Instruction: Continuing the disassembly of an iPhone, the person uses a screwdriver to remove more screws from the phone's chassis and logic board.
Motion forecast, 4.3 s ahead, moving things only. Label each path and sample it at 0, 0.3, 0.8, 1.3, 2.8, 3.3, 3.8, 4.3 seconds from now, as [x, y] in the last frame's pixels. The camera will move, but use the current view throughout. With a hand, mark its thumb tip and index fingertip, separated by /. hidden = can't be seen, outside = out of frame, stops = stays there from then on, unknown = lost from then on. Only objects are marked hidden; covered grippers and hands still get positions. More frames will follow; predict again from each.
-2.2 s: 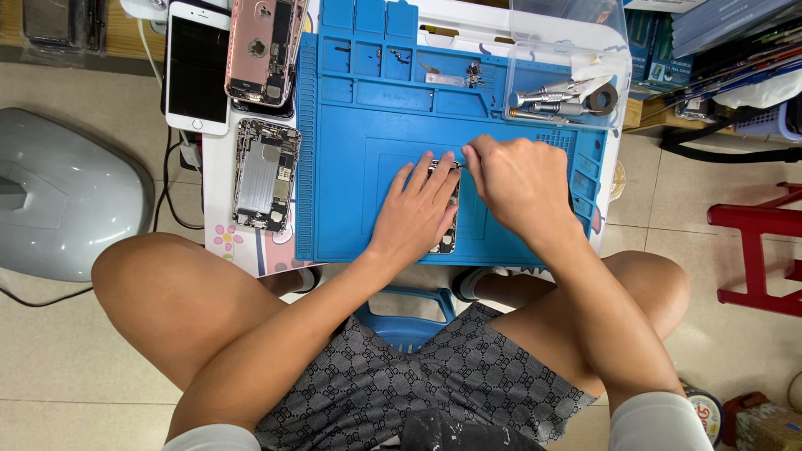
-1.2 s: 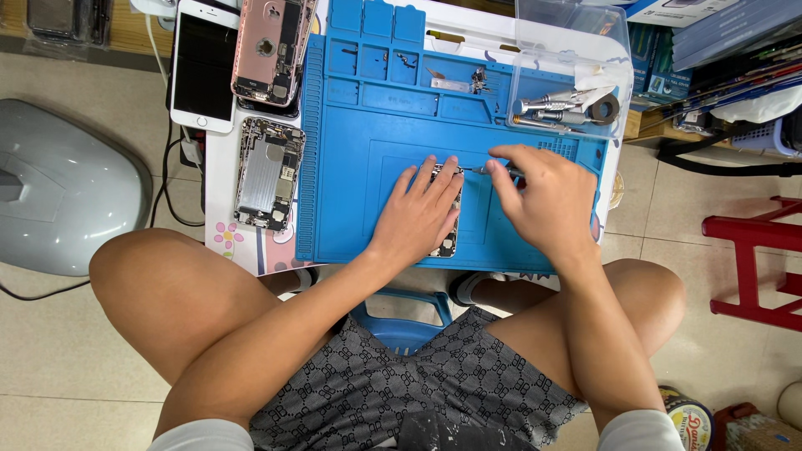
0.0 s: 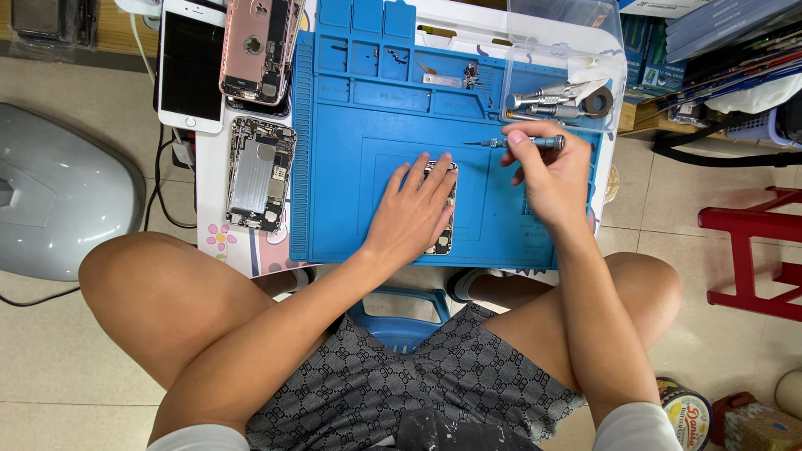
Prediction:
blue and silver precision screwdriver: [515, 143] [530, 144] [504, 160] [499, 160] [493, 151] [480, 156] [472, 160] [470, 158]
left hand: [453, 207]/[453, 174] [450, 206]/[455, 174] [456, 185]/[461, 169] [451, 179]/[456, 175] [431, 177]/[433, 167] [446, 204]/[445, 176] stops
right hand: [512, 133]/[502, 132] [511, 137]/[513, 139] [492, 153]/[486, 161] [486, 155]/[480, 162] [477, 151]/[476, 154] [461, 155]/[465, 156] [456, 158]/[458, 158] [453, 161]/[466, 144]

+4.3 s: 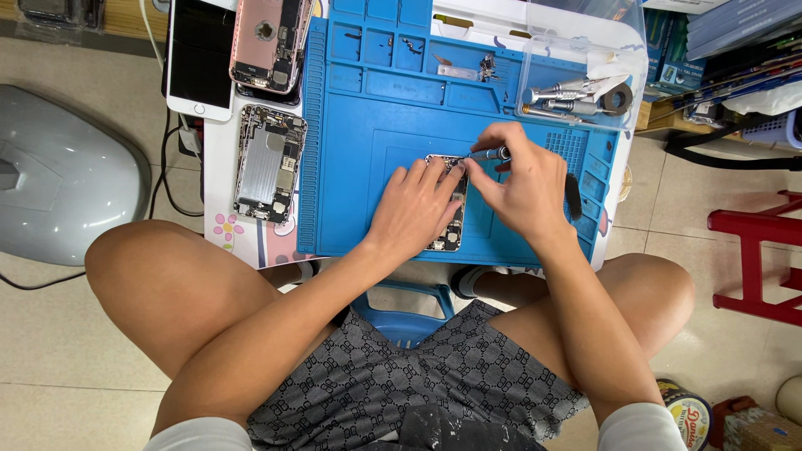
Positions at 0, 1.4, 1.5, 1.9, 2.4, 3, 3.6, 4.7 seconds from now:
right hand: [468, 156]/[482, 139] [475, 165]/[471, 156] [479, 167]/[471, 159] [483, 164]/[478, 158] [493, 158]/[494, 147] [486, 159]/[487, 150] stops

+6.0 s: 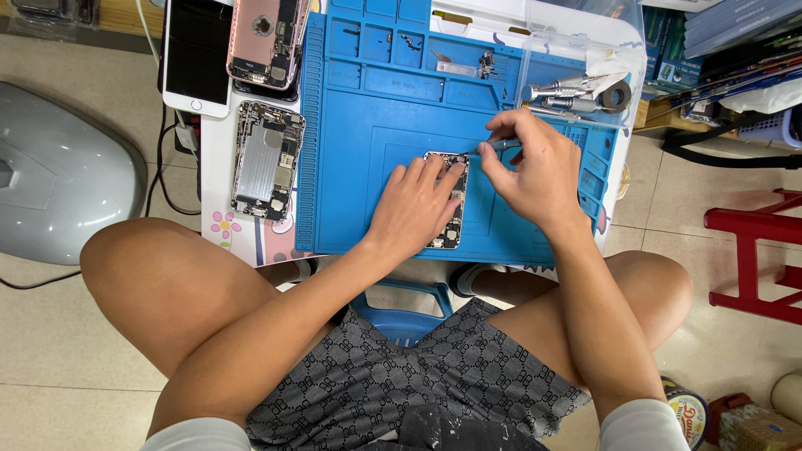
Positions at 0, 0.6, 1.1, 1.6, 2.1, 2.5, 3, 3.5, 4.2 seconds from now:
blue and silver precision screwdriver: [501, 145] [491, 123] [497, 126] [538, 137] [544, 182] [519, 182] [534, 172] [561, 161] [488, 176]
left hand: [459, 198]/[459, 167] [459, 199]/[459, 160] [458, 199]/[460, 163] [459, 199]/[459, 169] [477, 189]/[480, 170] [478, 189]/[485, 179] [462, 172]/[469, 168] [419, 158]/[419, 155] [423, 156]/[426, 156]
right hand: [487, 141]/[489, 129] [472, 121]/[477, 94] [476, 124]/[482, 103] [535, 111]/[555, 101] [557, 156]/[557, 163] [523, 158]/[529, 165] [535, 148]/[551, 151] [554, 138]/[533, 143] [464, 157]/[463, 153]

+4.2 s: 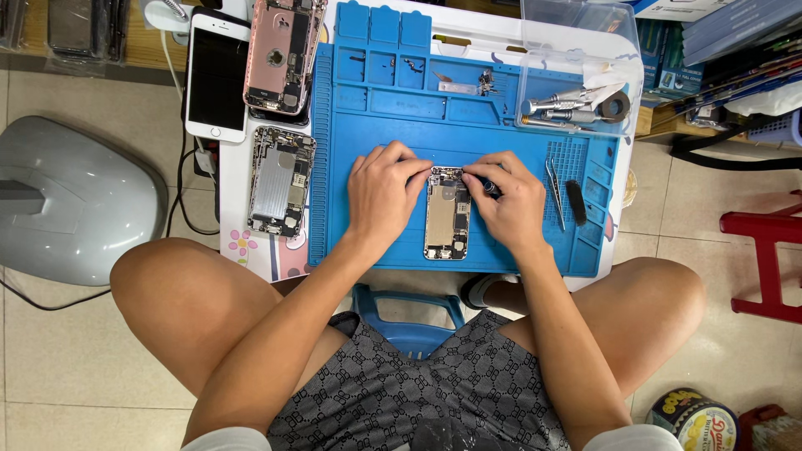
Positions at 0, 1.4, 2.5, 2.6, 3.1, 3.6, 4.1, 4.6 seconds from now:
blue and silver precision screwdriver: [491, 188] [485, 185] [533, 167] [540, 168] [531, 196] [514, 203] stops
left hand: [427, 172]/[430, 171] [451, 186]/[456, 187] [456, 181]/[459, 179] [457, 181]/[459, 179] [463, 184]/[466, 182] stops
right hand: [467, 170]/[465, 166] [469, 173]/[469, 175] [516, 153]/[519, 164] [519, 156]/[523, 179] [499, 189]/[502, 186] [486, 192]/[489, 193] stops

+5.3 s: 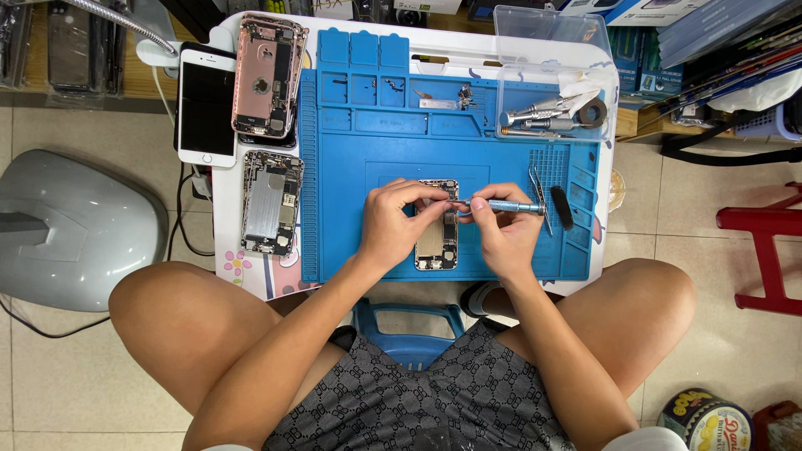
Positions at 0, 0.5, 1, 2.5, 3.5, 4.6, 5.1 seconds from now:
blue and silver precision screwdriver: [499, 204] [508, 202] [507, 183] [487, 184] stops
right hand: [472, 196]/[474, 198] [483, 192]/[484, 195] [486, 174]/[484, 177] [470, 180]/[471, 184] stops

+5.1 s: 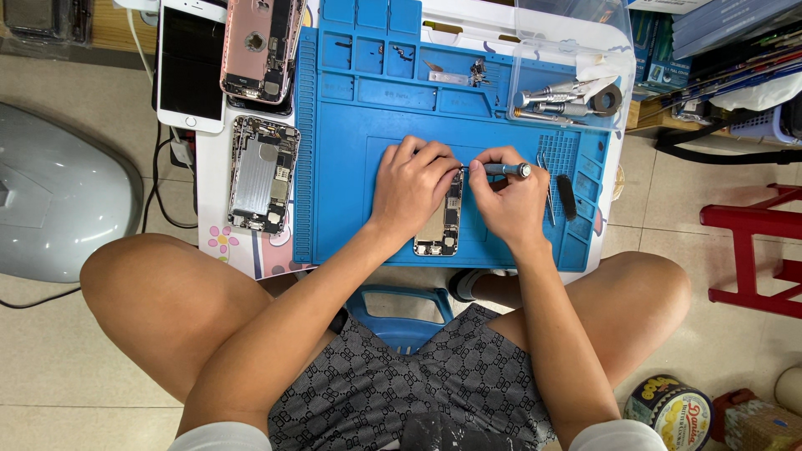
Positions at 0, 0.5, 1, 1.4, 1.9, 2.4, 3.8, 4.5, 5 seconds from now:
right hand: [477, 160]/[478, 165] [469, 159]/[474, 160] [480, 146]/[494, 141] [483, 148]/[476, 146] [481, 147]/[477, 140] [476, 155]/[477, 145] [480, 157]/[479, 150] [475, 157]/[474, 147] [487, 155]/[487, 146]

